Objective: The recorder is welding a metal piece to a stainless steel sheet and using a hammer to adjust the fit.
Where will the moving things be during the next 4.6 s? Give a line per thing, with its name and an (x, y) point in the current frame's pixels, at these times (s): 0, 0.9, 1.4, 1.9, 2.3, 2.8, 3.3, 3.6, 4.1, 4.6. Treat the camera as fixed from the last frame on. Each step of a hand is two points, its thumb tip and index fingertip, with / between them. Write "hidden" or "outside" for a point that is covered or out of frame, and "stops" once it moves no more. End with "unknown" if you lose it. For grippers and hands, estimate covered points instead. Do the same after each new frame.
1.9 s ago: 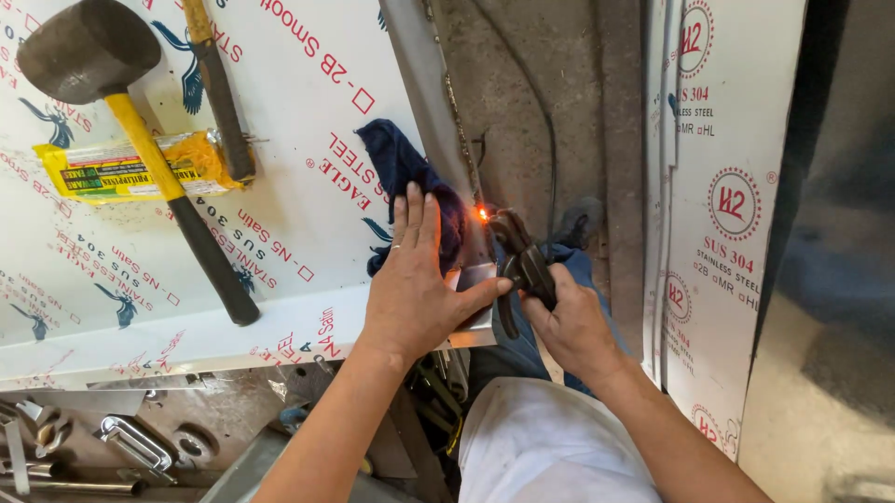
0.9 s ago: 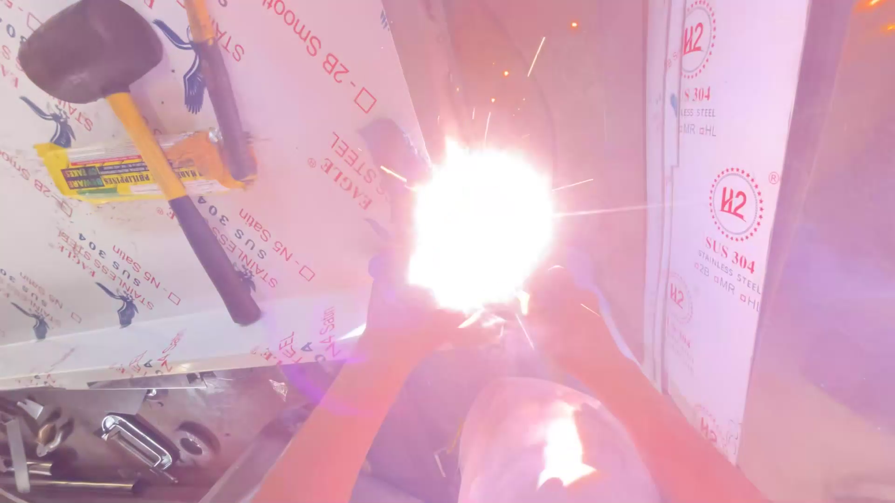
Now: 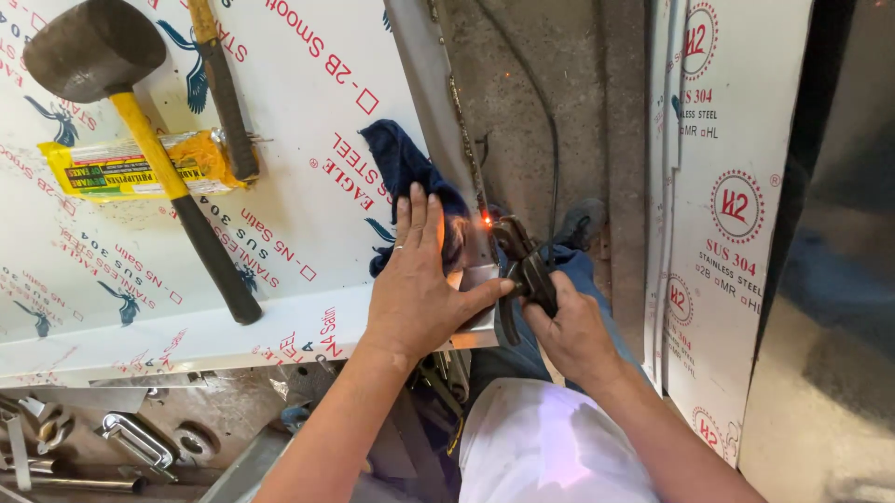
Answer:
black electrode holder: (530, 271) (527, 275) (525, 276) (562, 276) (555, 254) (543, 261) (533, 263) (531, 259) (569, 258) (628, 282)
left hand: (510, 289)/(424, 194) (508, 291)/(426, 195) (494, 273)/(483, 211) (467, 266)/(429, 200) (512, 290)/(421, 175) (440, 244)/(423, 178) (440, 243)/(424, 176) (438, 246)/(422, 177) (434, 246)/(415, 179) (413, 249)/(420, 187)
right hand: (530, 303)/(533, 291) (527, 308)/(534, 298) (526, 306)/(536, 299) (555, 303)/(560, 301) (547, 290)/(546, 293) (542, 299)/(542, 301) (533, 299)/(534, 301) (530, 295)/(529, 293) (564, 295)/(568, 301) (613, 305)/(617, 318)

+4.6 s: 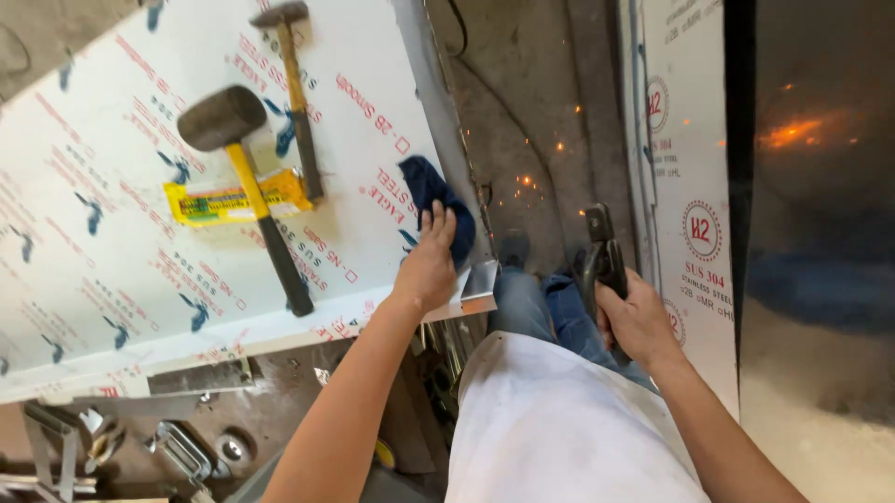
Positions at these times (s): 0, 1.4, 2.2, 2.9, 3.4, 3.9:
black electrode holder: (606, 265) (585, 335) (567, 347) (568, 350) (536, 331) (552, 347)
dark blue rag: (438, 200) (415, 164) (442, 205) (460, 153) (441, 230) (461, 233)
left hand: (441, 254)/(448, 209) (420, 146)/(453, 119) (466, 189)/(469, 189) (485, 204)/(474, 195) (479, 214)/(464, 197) (485, 219)/(479, 207)
right hand: (595, 284)/(601, 295) (566, 341)/(563, 348) (549, 351)/(543, 359) (550, 347)/(540, 354) (511, 334)/(512, 356) (526, 349)/(525, 370)

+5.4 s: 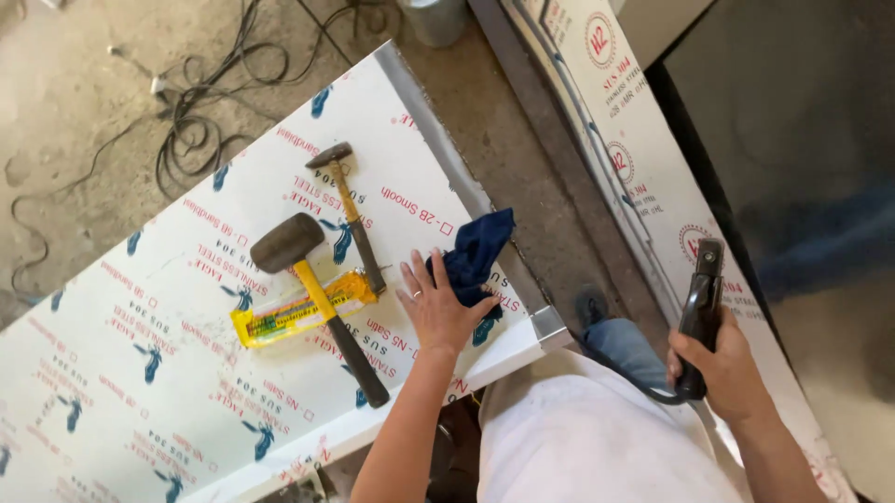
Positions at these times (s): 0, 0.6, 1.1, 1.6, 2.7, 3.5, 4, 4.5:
black electrode holder: (701, 310) (686, 263) hidden hidden (844, 251) (841, 273) (823, 289) (771, 310)
dark blue rag: (475, 258) (444, 360) stops
left hand: (495, 300)/(441, 253) (479, 354)/(474, 354) outside outside (444, 308)/(437, 324) (411, 314)/(415, 312) (408, 312)/(413, 309) (524, 296)/(529, 289)
right hand: (673, 333)/(689, 320) (667, 295)/(677, 277) (630, 225)/(644, 220) unknown

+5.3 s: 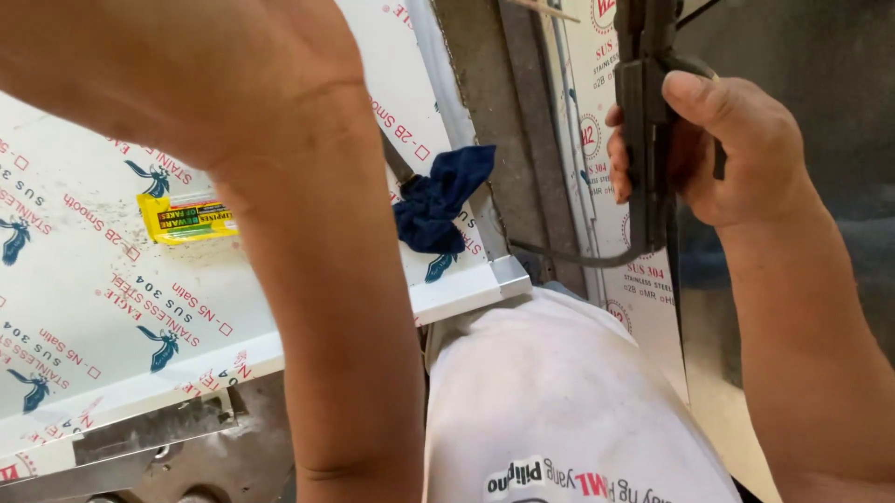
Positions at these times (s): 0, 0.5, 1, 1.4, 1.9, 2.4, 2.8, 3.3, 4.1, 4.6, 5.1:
black electrode holder: (646, 105) (625, 146) (632, 147) (627, 152) (624, 149) (626, 149) (623, 140) (638, 132) stops
long thin welding rod: (543, 8) (559, 31) (569, 24) (565, 25) (585, 7) (532, 0) (445, 9) (383, 28) (387, 71) (385, 57) (401, 96)
left hand: outside (362, 27)/outside (315, 3)/outside (280, 2)/outside (599, 47)/(589, 32) (592, 50)/(575, 37) (591, 59)/(576, 54) (604, 60)/(593, 52) (596, 59)/(588, 50) (600, 60)/(589, 51) (603, 60)/(598, 62)
right hand: (685, 83)/(622, 114) (673, 119)/(600, 148) (679, 124)/(606, 155) (679, 131)/(598, 155) (679, 125)/(595, 153) (687, 113)/(598, 155) (662, 131)/(600, 144) (675, 123)/(614, 134) (674, 109)/(614, 127) stops

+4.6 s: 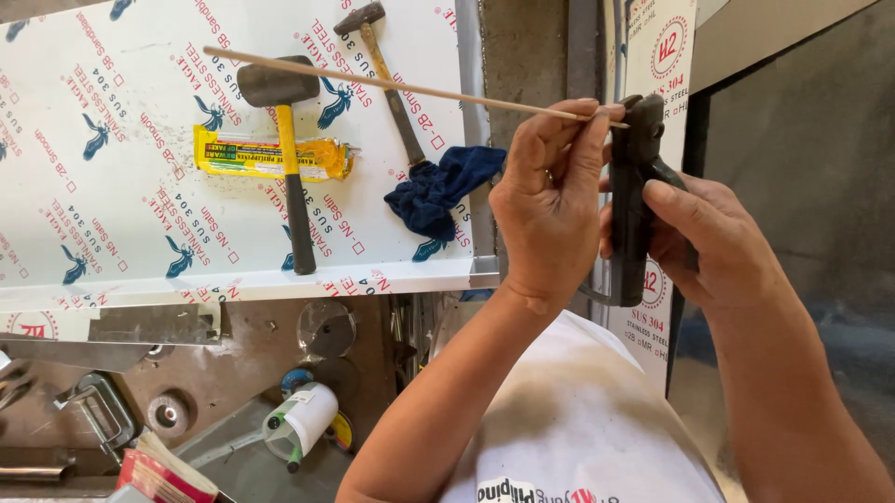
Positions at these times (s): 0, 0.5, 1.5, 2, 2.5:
black electrode holder: (633, 193) (633, 193) (634, 195) (687, 166) (653, 164)
long thin welding rod: (415, 88) (422, 122) (422, 109) (637, 28) outside
left hand: (598, 131)/(592, 121) (601, 132)/(597, 132) (603, 136)/(601, 128) (632, 232)/(614, 220) (631, 267)/(620, 297)
right hand: (665, 185)/(616, 185) (668, 183)/(618, 188) (670, 182)/(617, 188) (722, 159)/(662, 160) (645, 201)/(596, 204)

